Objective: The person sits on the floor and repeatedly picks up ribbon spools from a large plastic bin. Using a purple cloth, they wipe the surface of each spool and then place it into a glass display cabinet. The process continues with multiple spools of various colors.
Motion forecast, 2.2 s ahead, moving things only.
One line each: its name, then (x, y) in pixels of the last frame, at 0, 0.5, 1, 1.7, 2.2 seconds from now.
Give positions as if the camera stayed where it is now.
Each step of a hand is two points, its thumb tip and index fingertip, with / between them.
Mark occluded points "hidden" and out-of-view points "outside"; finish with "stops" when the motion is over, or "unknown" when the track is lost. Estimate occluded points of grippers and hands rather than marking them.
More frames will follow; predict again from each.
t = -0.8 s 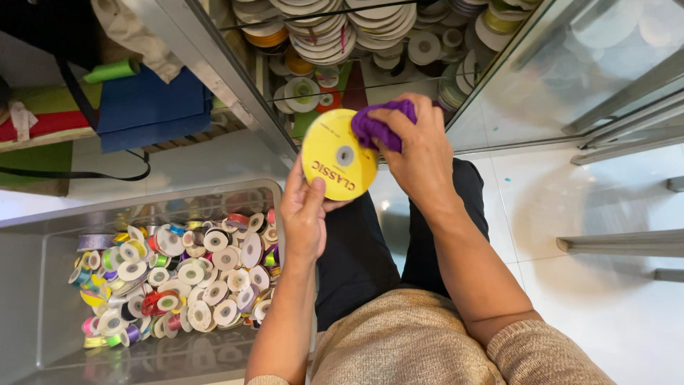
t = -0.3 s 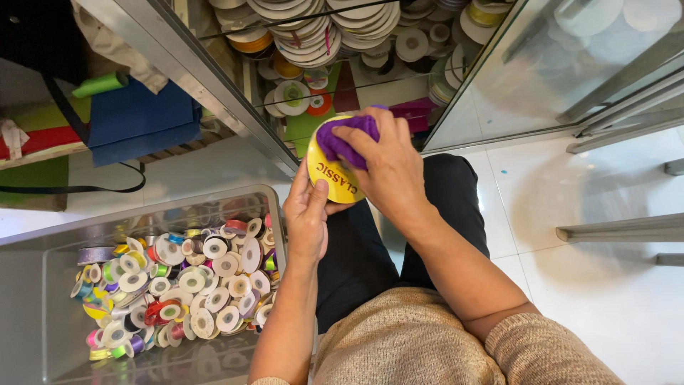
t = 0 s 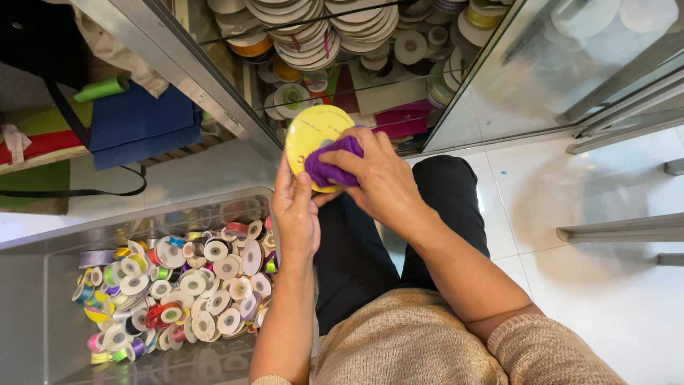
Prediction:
yellow Classic ribbon spool: (323, 149) (335, 158) (348, 167) (314, 159) (343, 168)
purple cloth: (332, 163) (370, 132) (355, 140) (346, 168) (377, 132)
left hand: (300, 172)/(285, 144) (308, 182)/(296, 153) (328, 187)/(317, 159) (291, 184)/(274, 159) (318, 189)/(306, 161)
right hand: (336, 181)/(325, 161) (367, 151)/(362, 128) (350, 158)/(344, 137) (348, 186)/(338, 167) (374, 149)/(371, 127)

